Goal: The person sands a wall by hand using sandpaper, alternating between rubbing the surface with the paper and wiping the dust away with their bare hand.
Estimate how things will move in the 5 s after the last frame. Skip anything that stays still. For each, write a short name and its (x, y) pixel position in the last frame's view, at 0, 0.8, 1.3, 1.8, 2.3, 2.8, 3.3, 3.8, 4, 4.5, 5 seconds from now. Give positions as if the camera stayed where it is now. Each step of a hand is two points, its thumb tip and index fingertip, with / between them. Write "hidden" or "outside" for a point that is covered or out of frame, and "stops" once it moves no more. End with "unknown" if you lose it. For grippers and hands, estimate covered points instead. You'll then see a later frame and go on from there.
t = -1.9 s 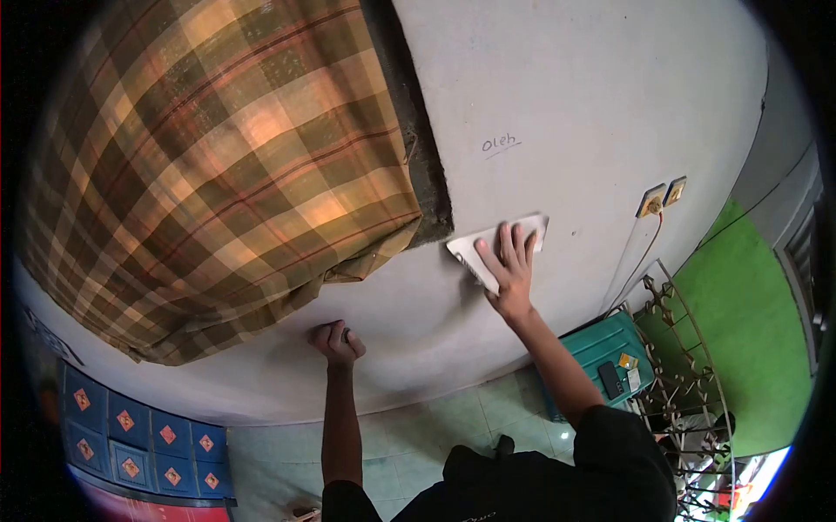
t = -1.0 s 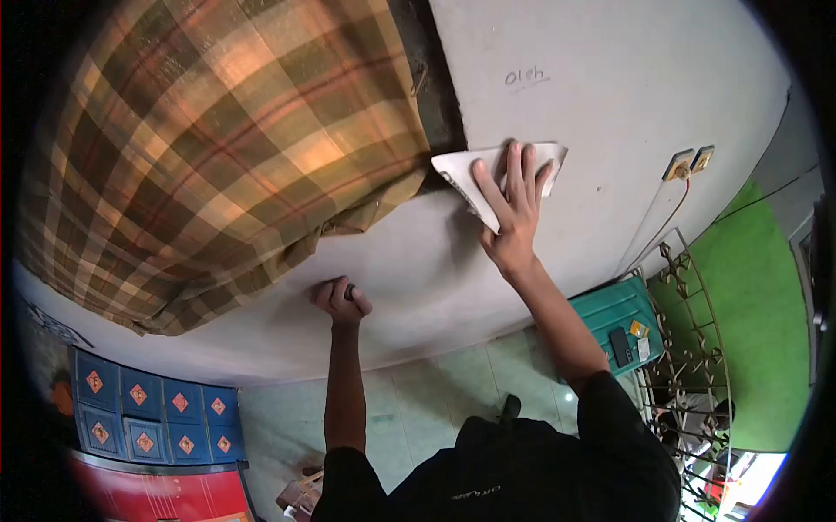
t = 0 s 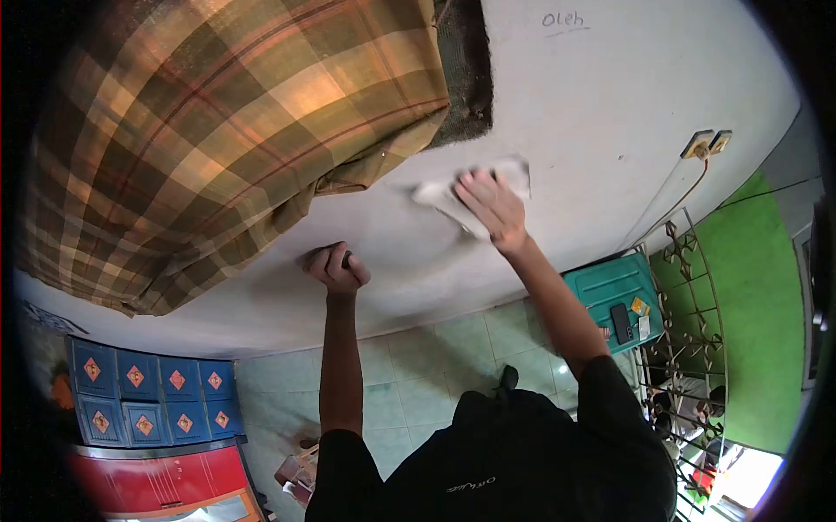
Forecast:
folded white and brown sandpaper sheet: (474, 196) (480, 190) (445, 187) (457, 181) (463, 183) (446, 182) (410, 199) (455, 212) (443, 252) (460, 243) (504, 225)
left hand: (353, 253)/(340, 242) (351, 250)/(341, 241) (351, 251)/(342, 242) (352, 253)/(340, 242) (352, 252)/(343, 241) (354, 258)/(341, 246) (354, 255)/(339, 243) (303, 302)/(300, 290) (283, 307)/(275, 294) (264, 303)/(240, 291) (265, 301)/(242, 290)
right hand: (466, 205)/(459, 181) (475, 202)/(457, 178) (457, 243)/(428, 184) (469, 225)/(440, 179) (474, 235)/(441, 186) (458, 233)/(425, 187) (423, 233)/(398, 203) (426, 235)/(438, 197) (422, 263)/(430, 232) (437, 246)/(457, 228) (489, 222)/(507, 208)

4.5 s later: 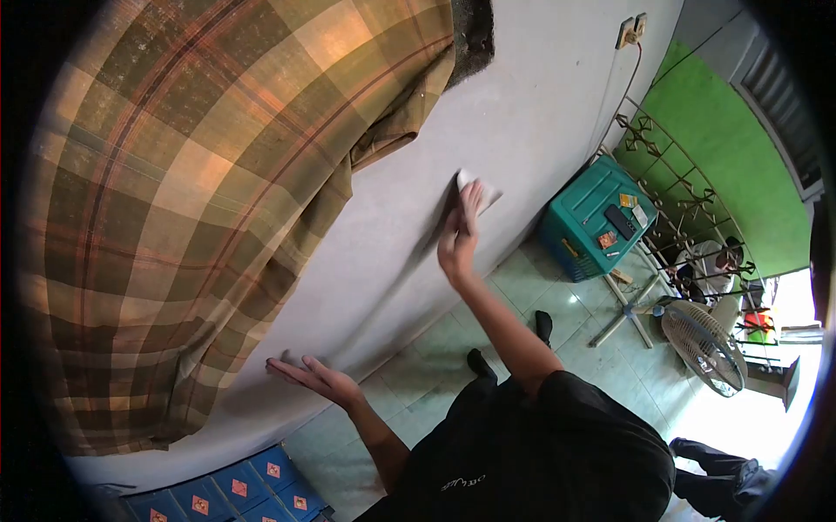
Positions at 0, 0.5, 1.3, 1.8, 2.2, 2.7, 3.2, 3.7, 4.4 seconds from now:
folded white and brown sandpaper sheet: (475, 196) (508, 160) (493, 203) (445, 242) (475, 216) (412, 258) (418, 238) (425, 224) (387, 245)
right hand: (454, 209)/(467, 182) (494, 162)/(502, 144) (478, 203)/(469, 204) (437, 242)/(434, 233) (467, 213)/(456, 214) (402, 268)/(411, 240) (410, 253)/(415, 221) (407, 237)/(417, 204) (380, 266)/(373, 234)

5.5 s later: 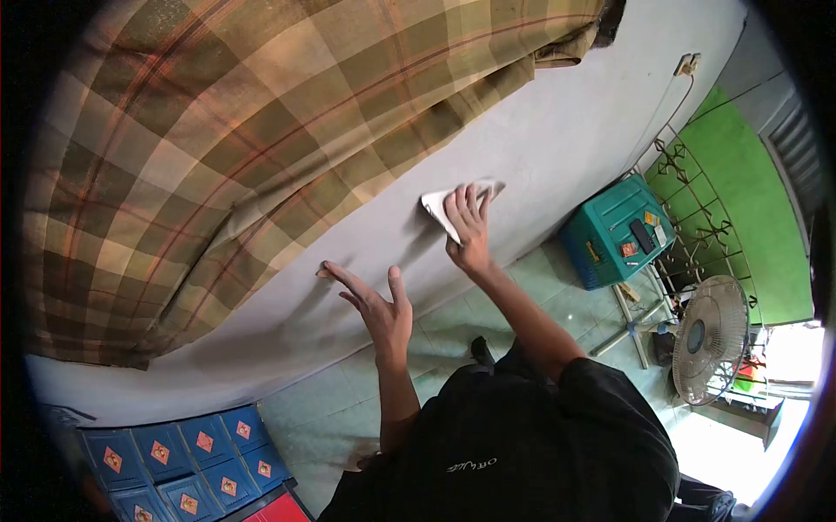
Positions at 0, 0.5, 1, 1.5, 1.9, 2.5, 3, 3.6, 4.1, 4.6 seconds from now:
folded white and brown sandpaper sheet: (460, 205) (426, 208) (405, 196) (377, 214) (359, 226) (389, 257) (384, 257) (314, 276) (288, 295) (315, 275)
left hand: (394, 263)/(327, 260) (390, 271)/(326, 265) (337, 296)/(292, 290) (326, 302)/(284, 297) (296, 306)/(244, 315) (317, 297)/(251, 310) stops
right hand: (452, 223)/(449, 189) (415, 229)/(410, 195) (379, 218)/(368, 183) (363, 238)/(342, 205) (348, 248)/(322, 215) (390, 266)/(366, 247) (397, 273)/(365, 255) (336, 288)/(289, 277) (320, 296)/(271, 287) (340, 289)/(291, 278)

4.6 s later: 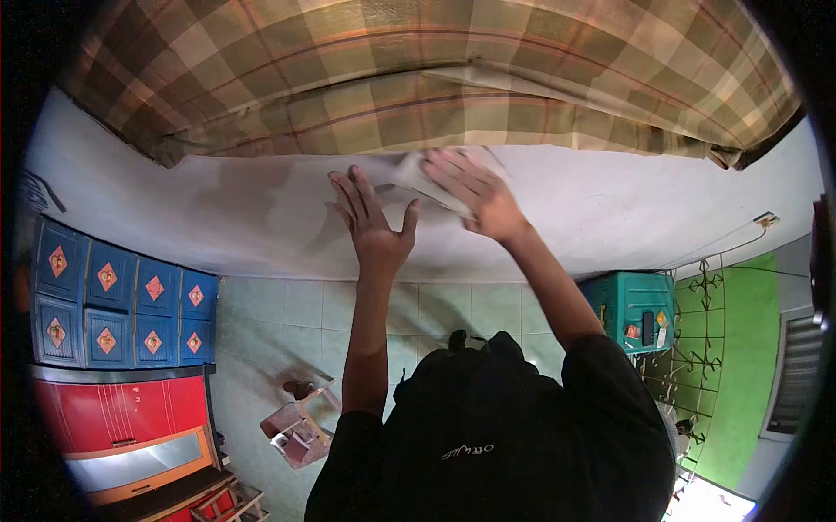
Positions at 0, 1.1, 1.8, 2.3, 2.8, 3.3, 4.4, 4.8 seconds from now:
folded white and brown sandpaper sheet: (451, 176) (523, 184) (513, 167) (506, 193) (481, 204) (463, 236) (477, 218) (507, 218)
left hand: (419, 200)/(353, 168) (419, 198)/(357, 168) (414, 196)/(358, 167) (370, 217)/(332, 186) (280, 207)/(244, 184) (290, 204)/(250, 181) stops
right hand: (459, 205)/(431, 164) (506, 198)/(508, 167) (500, 185)/(479, 151) (491, 208)/(484, 174) (466, 204)/(489, 189) (500, 222)/(490, 207) (504, 210)/(499, 203) (524, 215)/(508, 204)

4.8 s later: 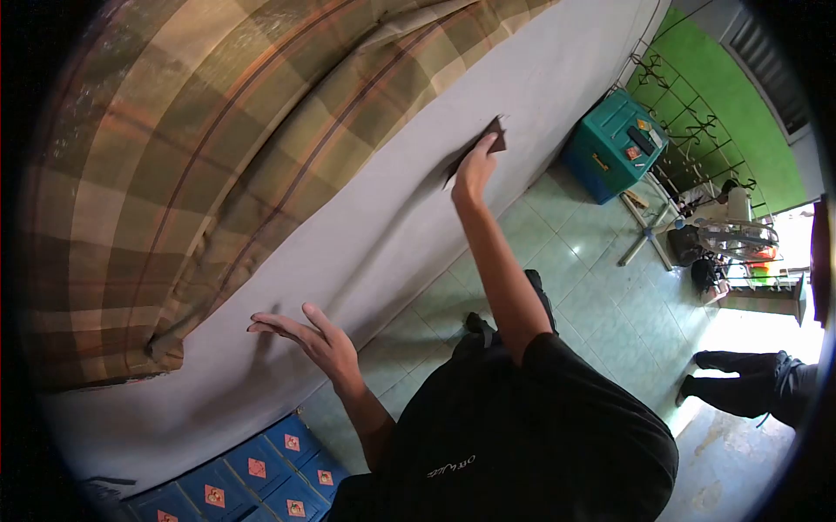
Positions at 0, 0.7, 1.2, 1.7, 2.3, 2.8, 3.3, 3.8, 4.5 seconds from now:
folded white and brown sandpaper sheet: (482, 147) (481, 149) (474, 154) (471, 155) (473, 157) (496, 143) (471, 161) (472, 150) (469, 150)
left hand: (304, 302)/(255, 314) (370, 276)/(338, 262) (377, 247)/(358, 230) (380, 236)/(362, 218) (388, 232)/(368, 215) (389, 240)/(368, 218) (396, 242)/(370, 216) (387, 249)/(368, 221) (349, 266)/(338, 248)
right hand: (494, 132)/(471, 137) (471, 147)/(466, 146) (481, 140)/(482, 131) (479, 145)/(482, 137) (481, 143)/(476, 141) (506, 127)/(496, 133) (480, 144)/(482, 144) (487, 128)/(474, 132) (471, 147)/(474, 133)

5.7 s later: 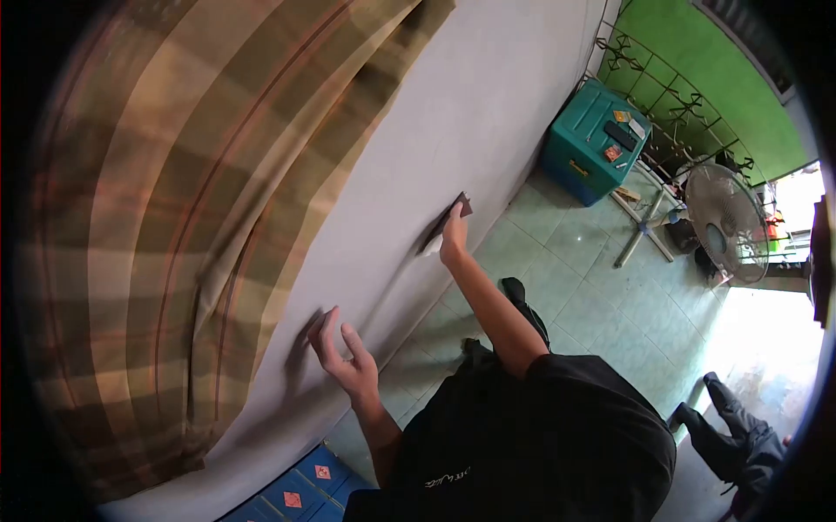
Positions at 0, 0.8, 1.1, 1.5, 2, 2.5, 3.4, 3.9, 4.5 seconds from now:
folded white and brown sandpaper sheet: (448, 222) (471, 195) (471, 193) (475, 189) (488, 161) (496, 157) (488, 154) (488, 162) (451, 130)
left hand: (345, 323)/(336, 310) (380, 270)/(370, 258) (383, 265)/(374, 254) (383, 266)/(374, 256) (385, 263)/(374, 252) (382, 263)/(375, 256) (383, 267)/(372, 259) (387, 263)/(375, 255) (410, 276)/(395, 268)
right hand: (456, 201)/(451, 200) (484, 176)/(472, 171) (485, 172)/(471, 171) (488, 163)/(480, 158) (501, 138)/(488, 133) (505, 133)/(494, 140) (493, 138)/(481, 146) (476, 166)/(481, 142) (445, 161)/(426, 124)

